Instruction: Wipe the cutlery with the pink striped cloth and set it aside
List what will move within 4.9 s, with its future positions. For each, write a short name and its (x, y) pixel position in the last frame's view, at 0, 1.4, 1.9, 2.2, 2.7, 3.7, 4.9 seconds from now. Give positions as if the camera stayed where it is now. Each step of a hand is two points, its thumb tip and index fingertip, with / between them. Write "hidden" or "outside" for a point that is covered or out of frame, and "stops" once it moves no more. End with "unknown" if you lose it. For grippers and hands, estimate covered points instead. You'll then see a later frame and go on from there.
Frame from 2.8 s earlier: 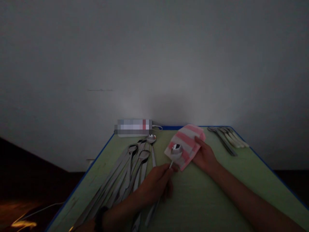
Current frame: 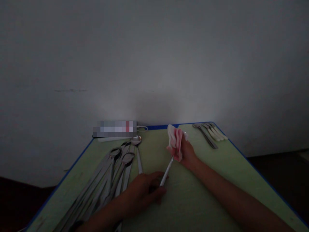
long metal spoon: (171, 161) (167, 159) (169, 160) (169, 158) (171, 160) (165, 154) (168, 157)
pink and white striped cloth: (176, 142) (168, 142) (174, 138) (172, 139) (177, 139) (178, 139) (172, 142)
left hand: (164, 189)/(169, 181) (164, 182)/(166, 185) (163, 185)/(167, 188) (163, 182)/(158, 192) (164, 186)/(160, 196) (154, 166)/(159, 172) (164, 178)/(163, 190)
right hand: (180, 133)/(172, 137) (176, 135)/(173, 137) (177, 137)/(178, 134) (175, 136)/(175, 133) (182, 132)/(177, 134) (179, 134)/(178, 132) (176, 135)/(174, 137)

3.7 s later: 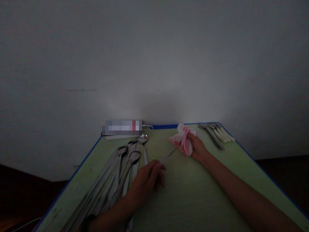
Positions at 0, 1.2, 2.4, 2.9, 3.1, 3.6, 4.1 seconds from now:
long metal spoon: (172, 153) (175, 156) (176, 160) (175, 159) (175, 161) (172, 161) (176, 159)
pink and white striped cloth: (183, 139) (178, 142) (180, 140) (179, 141) (179, 142) (177, 143) (180, 140)
left hand: (161, 165)/(165, 171) (171, 176)/(170, 189) (172, 186)/(166, 196) (171, 186)/(165, 195) (170, 188)/(165, 197) (169, 184)/(174, 179) (170, 189)/(173, 186)
right hand: (185, 134)/(184, 132) (182, 135)/(180, 137) (184, 133)/(182, 133) (182, 135)/(182, 130) (183, 133)/(180, 133) (181, 136)/(179, 135) (186, 131)/(182, 132)

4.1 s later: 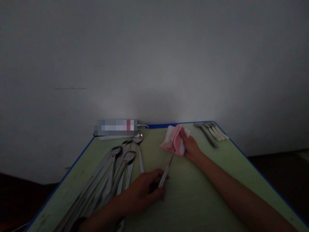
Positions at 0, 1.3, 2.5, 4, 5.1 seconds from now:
left hand: (165, 189)/(168, 187) (164, 182)/(171, 168) (165, 183)/(173, 173) (166, 179)/(173, 172) (166, 181)/(173, 170)
right hand: (181, 131)/(177, 132) (182, 131)/(179, 131) (178, 135)/(178, 134) (184, 129)/(179, 131) (186, 128)/(183, 130)

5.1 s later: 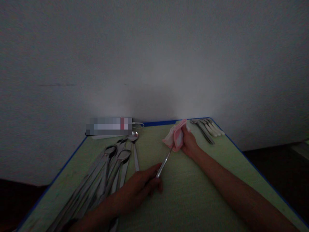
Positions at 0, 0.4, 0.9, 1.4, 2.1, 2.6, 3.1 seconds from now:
long metal spoon: (168, 155) (167, 156) (167, 156) (165, 156) (166, 157) (162, 156) (157, 151)
pink and white striped cloth: (176, 136) (173, 137) (174, 136) (171, 134) (172, 136) (164, 143) (152, 153)
left hand: (160, 180)/(168, 168) (161, 181)/(167, 172) (160, 179)/(159, 191) (160, 180)/(159, 191) (161, 180)/(159, 190) (159, 171)/(161, 179) (157, 168)/(156, 185)
right hand: (182, 125)/(179, 127) (177, 127)/(174, 129) (182, 125)/(176, 127) (174, 133)/(174, 129) (177, 128)/(173, 132) (169, 137)/(166, 141) (157, 150)/(156, 157)

